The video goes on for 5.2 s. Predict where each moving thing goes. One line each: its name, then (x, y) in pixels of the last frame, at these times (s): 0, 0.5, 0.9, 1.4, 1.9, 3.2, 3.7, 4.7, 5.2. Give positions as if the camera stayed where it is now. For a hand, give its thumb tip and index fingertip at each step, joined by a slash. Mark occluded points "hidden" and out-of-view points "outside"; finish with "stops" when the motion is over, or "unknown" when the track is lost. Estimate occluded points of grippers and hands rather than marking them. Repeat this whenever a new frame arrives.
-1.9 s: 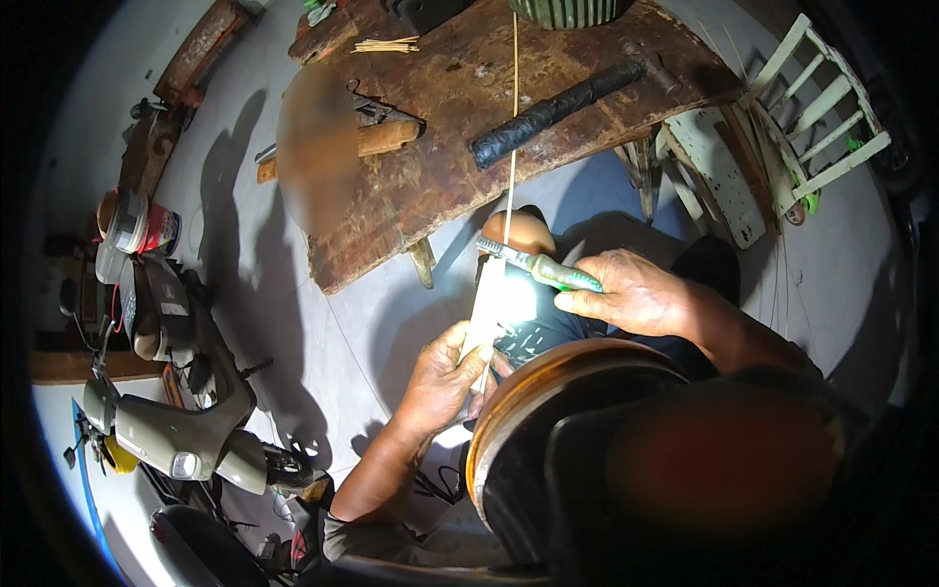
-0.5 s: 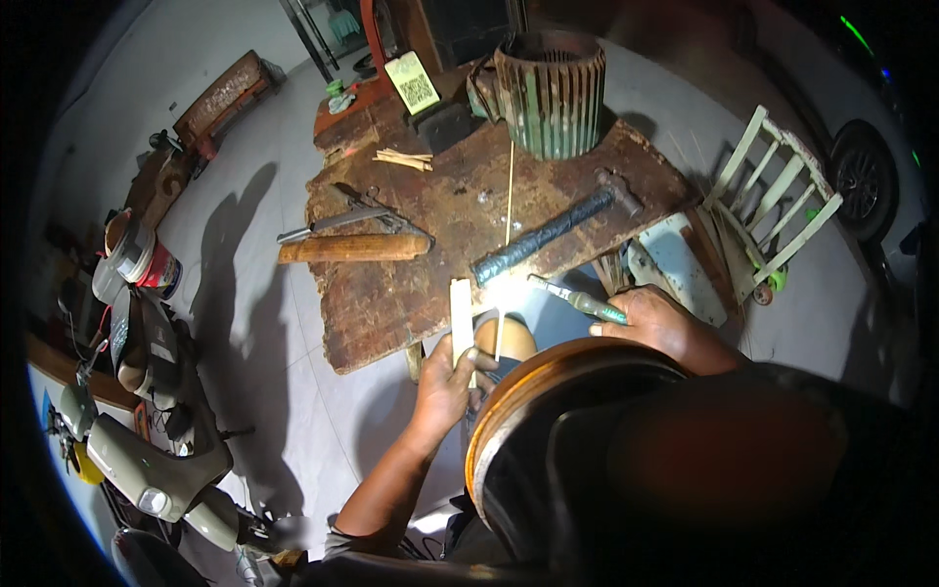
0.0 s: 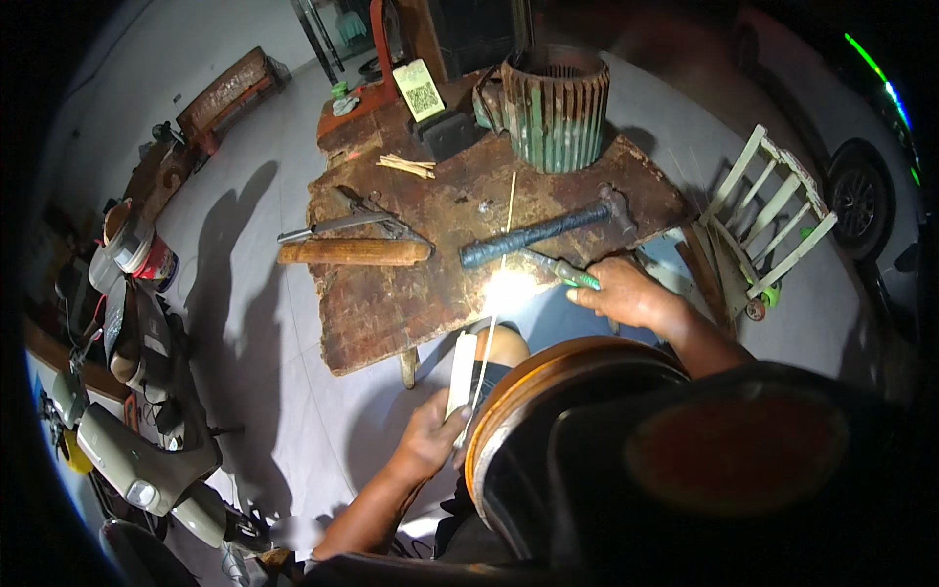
green-handled pliers: (563, 270) (552, 361) (544, 360) (545, 360) (545, 360) (512, 381) (515, 391) (552, 348) (549, 344)
bundle of short bamboo sticks: (461, 377) (469, 412) (470, 419) (472, 412) (473, 412) (459, 414) (432, 402) (472, 384) (481, 376)
thin bamboo strip: (494, 305) (498, 325) (496, 325) (494, 334) (494, 334) (489, 329) (501, 287) (503, 328) (503, 331)
left hand: (470, 410)/(477, 403) (473, 439)/(482, 437) (472, 443)/(484, 440) (474, 440)/(486, 433) (472, 439)/(485, 437) (463, 441)/(476, 429) (444, 432)/(451, 419) (474, 409)/(483, 409) (484, 405)/(495, 402)
right hand: (572, 298)/(592, 297) (568, 389)/(593, 381) (558, 389)/(582, 384) (559, 390)/(592, 386) (561, 391)/(592, 387) (525, 409)/(534, 405) (537, 419)/(550, 407) (564, 377)/(588, 370) (561, 376)/(580, 376)

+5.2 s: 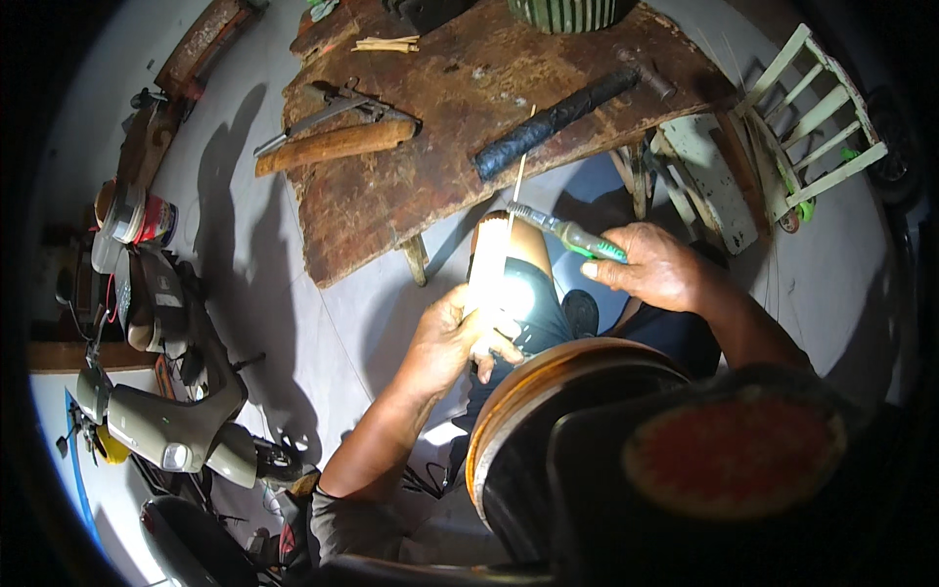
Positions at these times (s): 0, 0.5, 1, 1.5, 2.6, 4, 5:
green-handled pliers: (568, 232) (568, 234) (568, 236) (564, 233) (558, 261) hidden (575, 266)
bundle of short bamboo sticks: (487, 273) (487, 273) (486, 274) (474, 284) (443, 287) (456, 267) (464, 266)
thin bamboo strip: (511, 217) (511, 220) (513, 212) (502, 234) (510, 199) hidden hidden
left hand: (492, 309)/(505, 304) (492, 306)/(504, 303) (487, 310)/(500, 303) (477, 314)/(490, 307) (452, 316)/(466, 306) (469, 307)/(474, 295) (473, 308)/(477, 296)

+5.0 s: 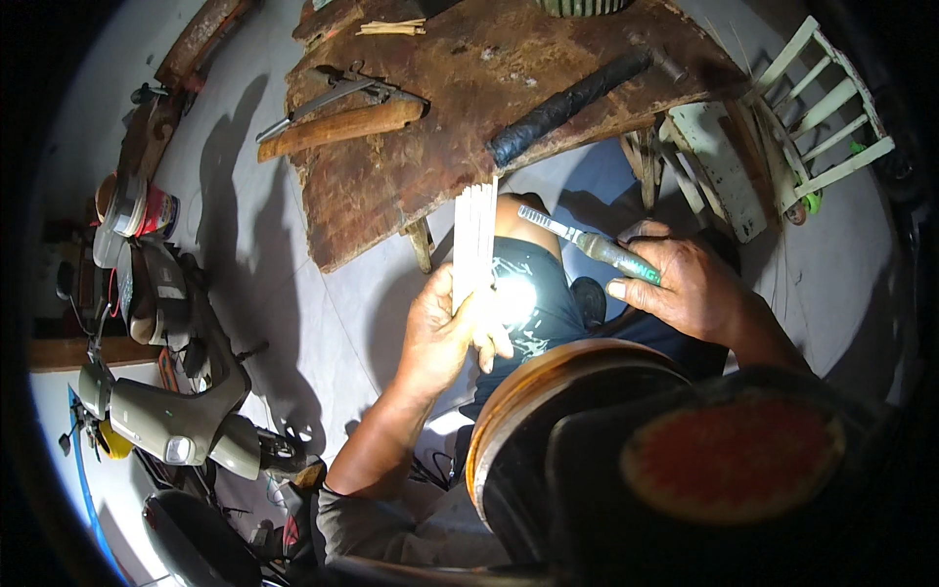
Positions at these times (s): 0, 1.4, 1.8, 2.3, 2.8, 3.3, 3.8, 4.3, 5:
green-handled pliers: (593, 245) (585, 229) (584, 232) (642, 228) (731, 188) (742, 193) stops
bundle of short bamboo sticks: (474, 248) (508, 271) (509, 269) (513, 273) (549, 245) (623, 199) (607, 187) (563, 87) (384, 25)
left hand: (483, 292)/(487, 279) (505, 310)/(511, 305) (511, 311)/(519, 301) (514, 318)/(525, 302) (544, 294)/(557, 284) (602, 260)/(619, 246) (562, 249)/(585, 244) (543, 267)/(565, 246) (597, 324)/(602, 299)
right hand: (619, 290)/(635, 285) (606, 272)/(628, 281) (600, 272)/(618, 282) (653, 260)/(675, 263) (731, 209)/(740, 201) (640, 245)/(619, 219) (592, 215)/(576, 220) (555, 116)/(540, 126) (413, 18)/(423, 13)

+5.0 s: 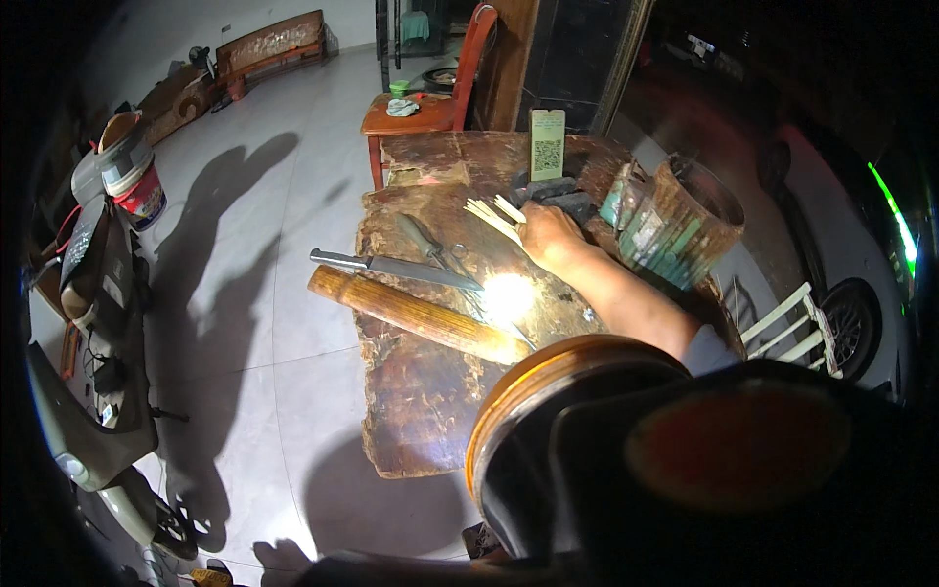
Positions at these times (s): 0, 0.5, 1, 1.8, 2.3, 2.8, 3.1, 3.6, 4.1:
long bamboo strip: hidden hidden hidden (733, 426) (704, 449) (715, 440) (711, 443) (706, 446) (723, 437)
single short bamboo stick: hidden hidden hidden (567, 505) (557, 521) (574, 525) (572, 527) (562, 525) (577, 523)
left hand: (581, 534)/(587, 515) (582, 522)/(590, 504) (578, 525)/(588, 508) (562, 518)/(569, 506) (552, 533)/(561, 522) (569, 537)/(577, 527) (566, 539)/(575, 527) (556, 537)/(566, 526) (572, 535)/(577, 529)
right hand: (523, 224)/(529, 220) (500, 214)/(505, 210) (525, 205)/(533, 192) (754, 421)/(753, 416) (706, 478)/(703, 479) (716, 468)/(715, 470) (712, 471)/(712, 472) (705, 473)/(702, 474) (725, 466)/(723, 468)

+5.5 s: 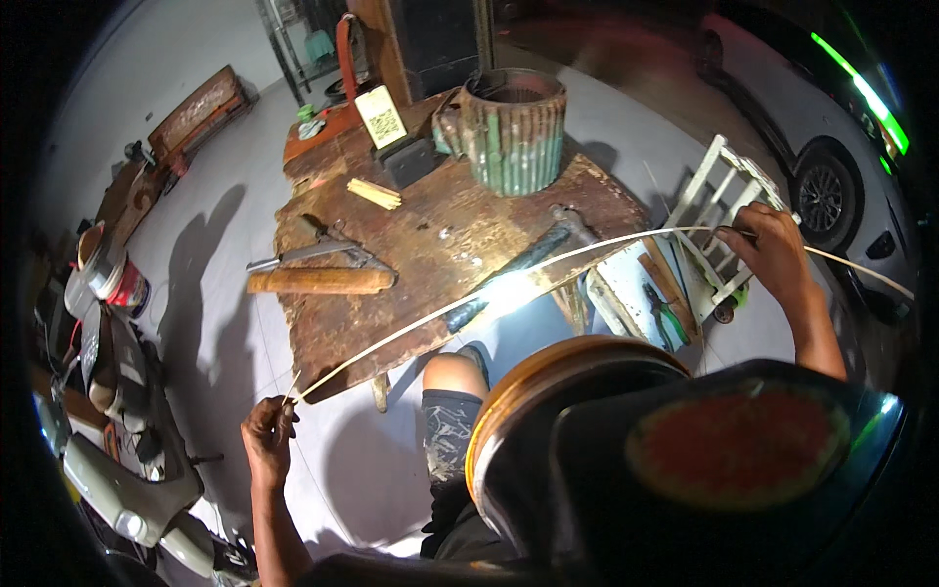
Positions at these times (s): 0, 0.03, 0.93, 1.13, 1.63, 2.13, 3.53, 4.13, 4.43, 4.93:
hammer with black wrapped handle: (516, 269) (516, 269) (516, 269) (516, 269) (516, 269) hidden (512, 276) (510, 208) stops
long bamboo strip: (587, 248) (583, 248) (591, 239) (552, 203) (491, 169) (419, 208) (445, 312) (469, 312) (472, 310) (468, 336)
single short bamboo stick: (289, 392) (290, 390) (473, 399) hidden hidden hidden (431, 450) (448, 445) (456, 443) (430, 434)
left hand: (293, 407)/(297, 410) (294, 408)/(299, 411) (470, 431)/(486, 426) (474, 436)/(491, 426) (462, 434)/(469, 420) (432, 444)/(434, 455) (440, 470)/(449, 474) (452, 491)/(460, 490) (460, 465)/(467, 464) (437, 457)/(447, 459)
right hand: (724, 238)/(739, 235) (724, 234)/(738, 230) (563, 404)/(568, 346) (531, 391)/(526, 339) (470, 371)/(458, 342) (430, 395)/(431, 371) (534, 268)/(511, 257) (526, 211)/(512, 194) (506, 317)/(498, 301) (469, 406)/(465, 407)

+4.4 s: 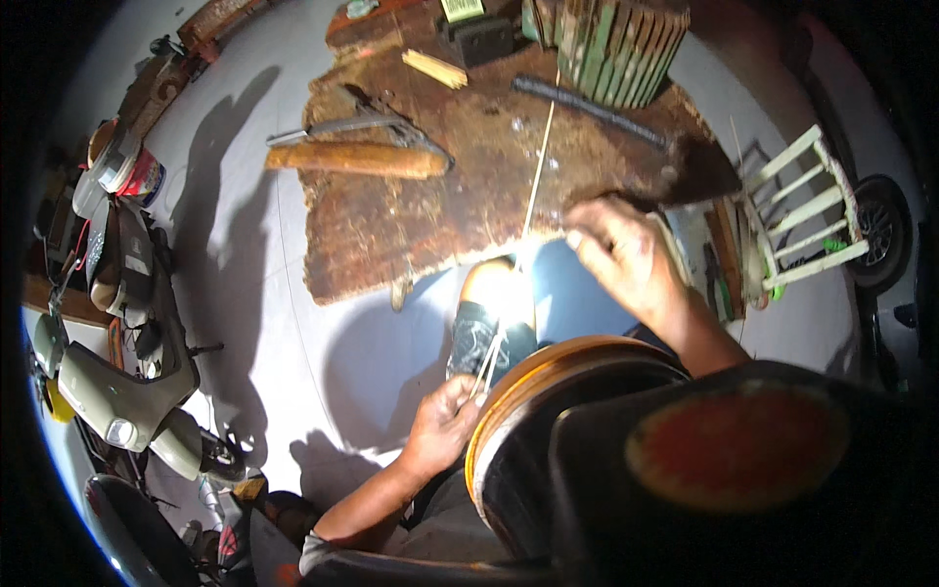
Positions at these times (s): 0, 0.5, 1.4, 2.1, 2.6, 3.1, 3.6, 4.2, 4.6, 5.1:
green-handled pliers: (717, 283) (717, 283) hidden hidden (712, 264) (712, 278) (671, 305) (562, 365) (536, 352) (529, 350)
long bamboo strip: (528, 220) (526, 250) (514, 265) (507, 242) (515, 231) (510, 230) (516, 224) (513, 263) stops
single short bamboo stick: (483, 371) (455, 357) (494, 341) (480, 371) (483, 369) hidden hidden (469, 405) stops
left hand: (483, 399)/(490, 398) (460, 385)/(470, 389) (490, 385)/(504, 382) (481, 387)/(492, 383) (481, 391)/(492, 374) (458, 416)/(469, 400) (458, 423)/(468, 393) (468, 413)/(469, 361) stops
right hand: (579, 239)/(573, 218) (511, 334)/(505, 334) (497, 348)/(490, 340) (490, 357)/(487, 350) (691, 280)/(697, 269) (714, 302)/(732, 282) (722, 287)/(732, 275) (581, 398)/(576, 383) (552, 386)/(555, 379) (546, 384)/(559, 377)

